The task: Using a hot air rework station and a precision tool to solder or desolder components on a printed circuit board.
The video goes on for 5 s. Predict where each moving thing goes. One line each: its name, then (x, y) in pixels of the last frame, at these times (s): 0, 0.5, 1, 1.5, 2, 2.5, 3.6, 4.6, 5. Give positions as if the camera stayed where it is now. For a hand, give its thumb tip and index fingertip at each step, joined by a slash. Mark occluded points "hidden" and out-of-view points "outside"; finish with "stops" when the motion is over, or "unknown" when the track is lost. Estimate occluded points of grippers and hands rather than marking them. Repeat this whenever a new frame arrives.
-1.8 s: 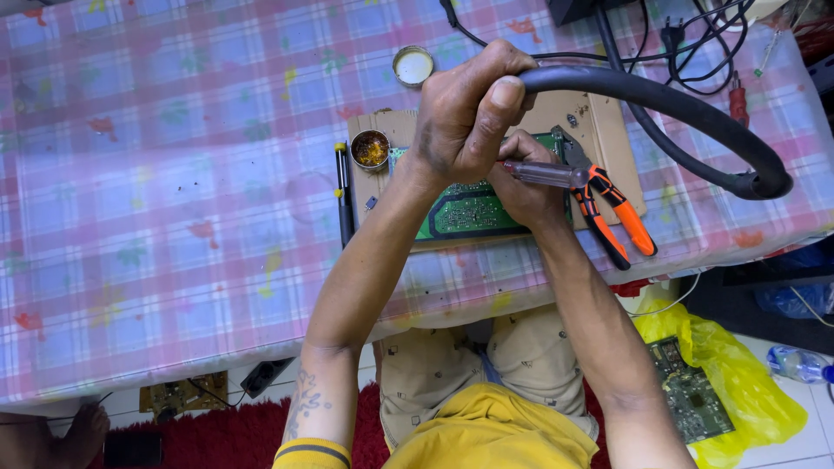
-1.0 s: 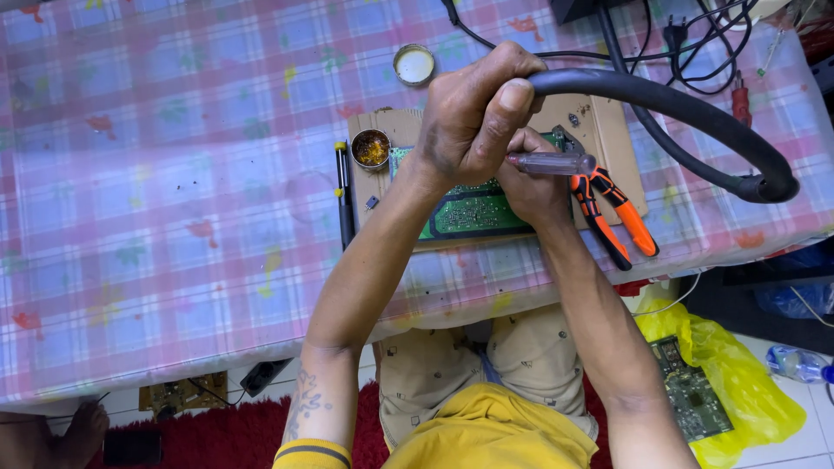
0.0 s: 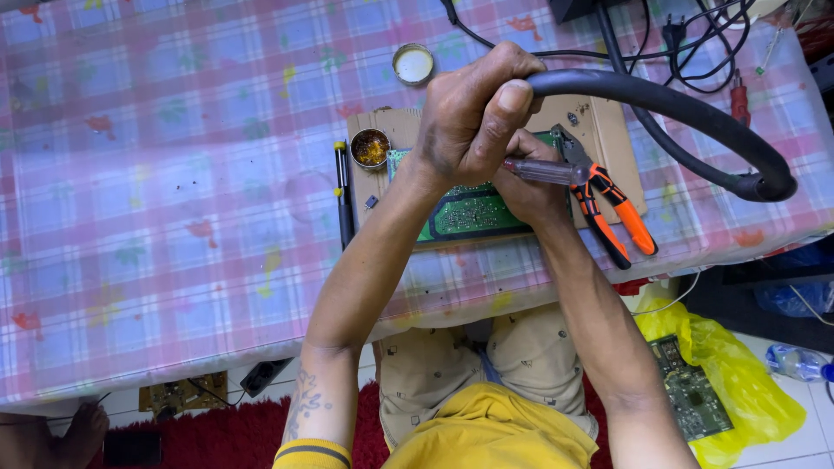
black hot air gun with hose: (537, 85) (541, 84) (530, 78) (448, 81) (460, 84) (466, 82) (476, 65) (510, 61) (525, 73)
left hand: (516, 92)/(545, 94) (521, 92)/(549, 91) (510, 83)/(541, 86) (429, 32)/(470, 26) (441, 40)/(484, 38) (451, 46)/(489, 58) (461, 56)/(499, 68) (488, 68)/(523, 64) (504, 78)/(539, 80)

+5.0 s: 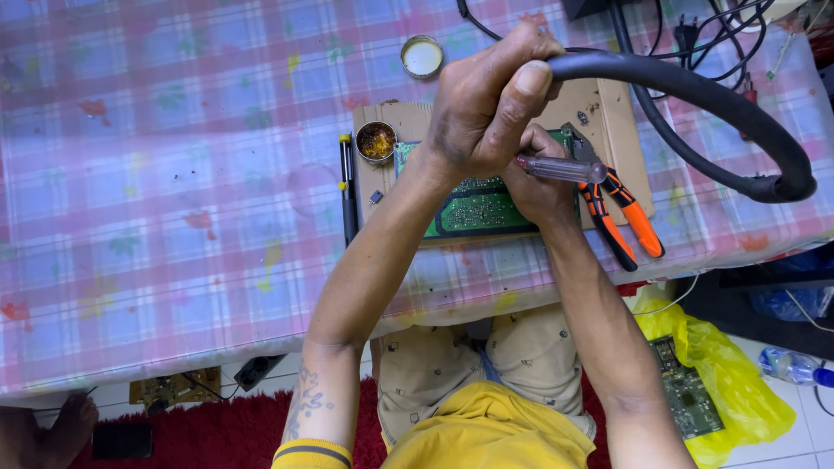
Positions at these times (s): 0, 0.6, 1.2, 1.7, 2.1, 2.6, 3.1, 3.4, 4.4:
black hot air gun with hose: (555, 68) (558, 78) (542, 68) (544, 74) (564, 104) (569, 98) (576, 111) (574, 121) (542, 87)
clear-handled tester screwdriver: (542, 167) (542, 169) (541, 168) (553, 169) (550, 173) (564, 173) (558, 156) (557, 162) (512, 192)
left hand: (535, 72)/(567, 75) (536, 78)/(572, 74) (521, 66)/(557, 76) (525, 69)/(554, 80) (543, 103)/(572, 99) (552, 96)/(572, 109) (552, 109)/(583, 114) (550, 117)/(579, 121) (515, 83)/(553, 94)
right hand: (494, 148)/(513, 163) (489, 151)/(507, 161) (488, 153)/(505, 162) (492, 150)/(507, 153) (493, 138)/(506, 141) (500, 142)/(514, 146) (493, 156)/(504, 158) (496, 159)/(504, 150) (519, 155)/(502, 140)

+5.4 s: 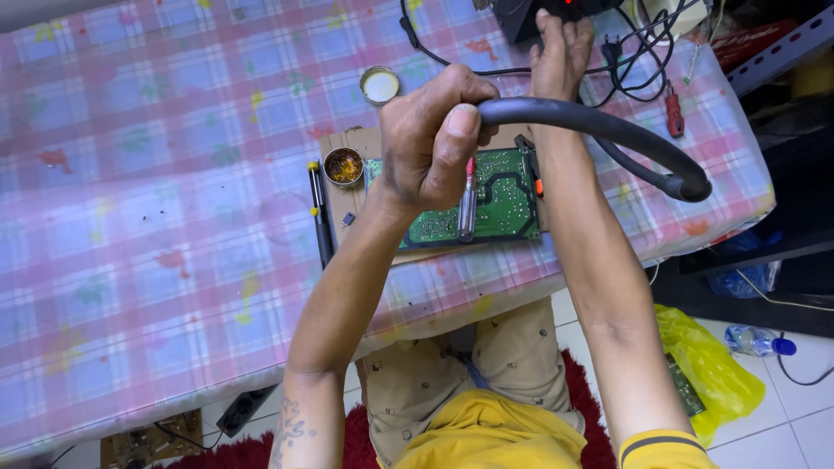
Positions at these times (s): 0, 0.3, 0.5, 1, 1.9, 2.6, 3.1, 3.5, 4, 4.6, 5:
black hot air gun with hose: (487, 112) (485, 116) (478, 113) (485, 113) (464, 160) (407, 202) (441, 204) (476, 235) (515, 246) (526, 257) (466, 197)
left hand: (462, 110)/(495, 118) (461, 114)/(492, 121) (454, 109)/(486, 117) (457, 111)/(493, 105) (518, 176)/(530, 159) (487, 312)/(494, 284) (514, 372)/(518, 284) (434, 243)/(364, 183) (478, 220)/(427, 171) (471, 224)/(486, 201) (486, 237)/(491, 189)
right hand: (546, 20)/(589, 11) outside/(594, 3) outside unknown

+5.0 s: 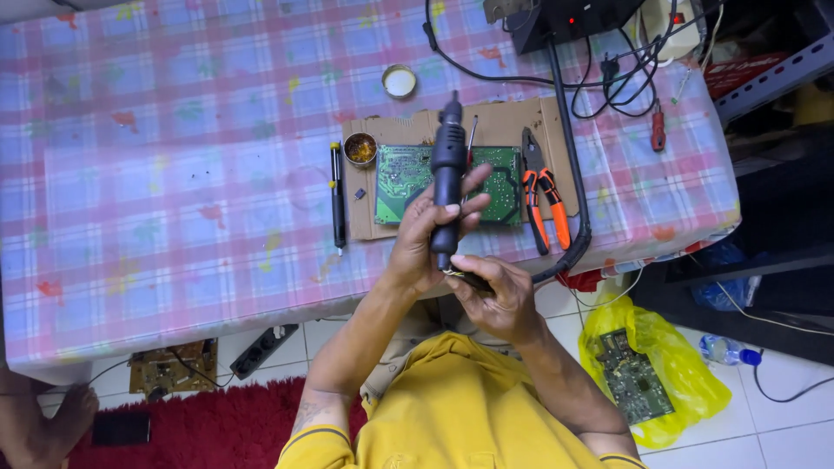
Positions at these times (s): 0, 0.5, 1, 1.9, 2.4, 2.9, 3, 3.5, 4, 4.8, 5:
black hot air gun with hose: (448, 176) (399, 157) (386, 192) (416, 196) (423, 190) (414, 194) (412, 194) (411, 193) (406, 198) (413, 191) (415, 187)
orange and black pliers: (541, 186) (541, 186) (541, 186) (541, 186) (541, 186) (541, 186) (541, 186) (536, 174) (548, 166) (566, 223) (559, 218)
left hand: (460, 207)/(470, 173) (426, 168)/(430, 147) (430, 189)/(423, 176) (517, 223)/(488, 212) (522, 230)/(495, 217) (507, 221)/(480, 208) (502, 216)/(475, 204) (498, 209)/(472, 199) (500, 210)/(472, 200) (503, 202)/(476, 196) (505, 201)/(477, 195)
right hand: (447, 278)/(453, 256) (464, 255)/(477, 240) (481, 240)/(491, 214) (523, 227)/(534, 213) (537, 230)/(539, 199) (537, 210)/(542, 185) (533, 205)/(552, 187) (527, 209)/(538, 188) (572, 190)/(559, 174) (565, 284)/(559, 241) (571, 267)/(548, 225)

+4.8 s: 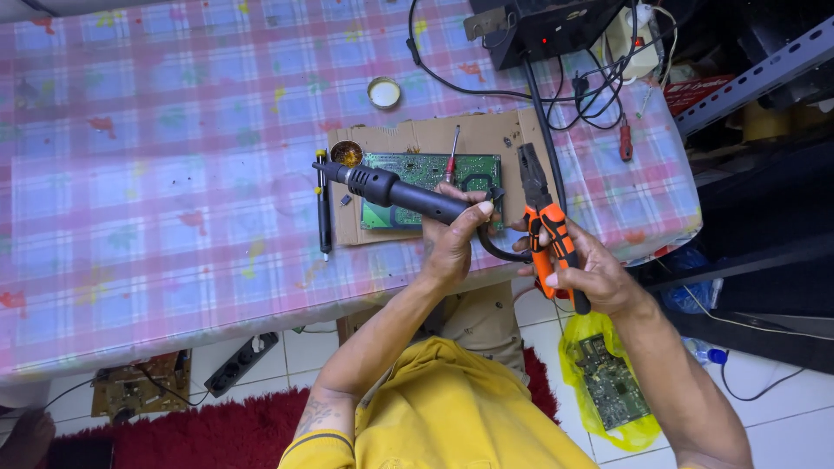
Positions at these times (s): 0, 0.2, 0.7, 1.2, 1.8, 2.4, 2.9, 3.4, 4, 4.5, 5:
black hot air gun with hose: (401, 194) (403, 190) (396, 191) (395, 188) (396, 189) (396, 190) (404, 178) (409, 173) (397, 180) (397, 171) (397, 169)
orange and black pliers: (547, 224) (541, 221) (530, 220) (536, 218) (535, 219) (535, 220) (536, 218) (522, 228) (525, 219) (543, 211) (538, 201)
right hand: (548, 280)/(541, 240) (553, 266)/(531, 226) (556, 269)/(530, 231) (568, 267)/(536, 218) (574, 267)/(545, 217) (572, 262)/(560, 250) (575, 258)/(547, 231) (557, 294)/(520, 245) (560, 273)/(518, 224) (574, 249)/(569, 194) (570, 233)/(573, 210)

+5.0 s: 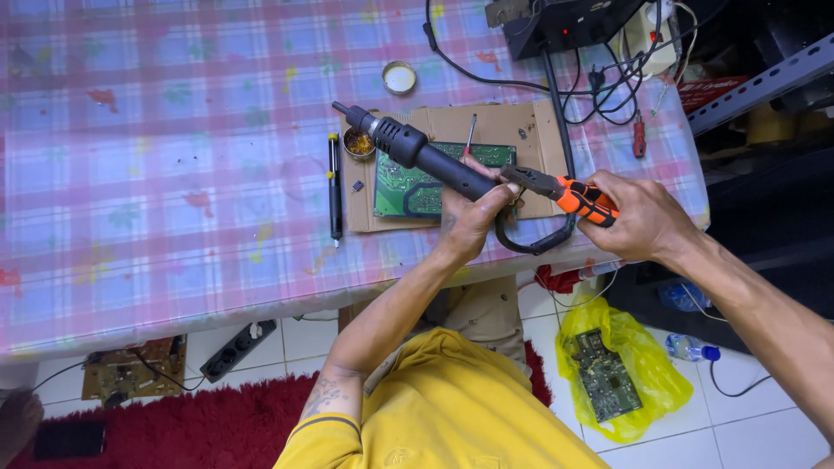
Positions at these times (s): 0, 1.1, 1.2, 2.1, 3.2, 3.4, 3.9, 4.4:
black hot air gun with hose: (424, 155) (433, 147) (435, 146) (423, 148) (432, 139) stops
orange and black pliers: (564, 193) (563, 202) (564, 201) (537, 184) (543, 189) (544, 186) (539, 183) (545, 192)
left hand: (514, 188)/(491, 178) (516, 197)/(493, 183) (517, 195)/(494, 183) (487, 179)/(470, 169) (505, 185)/(487, 174) (503, 183)/(488, 173) (498, 182)/(480, 169) (500, 191)/(482, 177)
right hand: (592, 226)/(595, 204) (605, 239)/(556, 170) (604, 233)/(558, 169) (553, 209)/(568, 207) (566, 220)/(558, 197) (568, 210)/(569, 189) (565, 214)/(563, 187) (584, 215)/(551, 182)

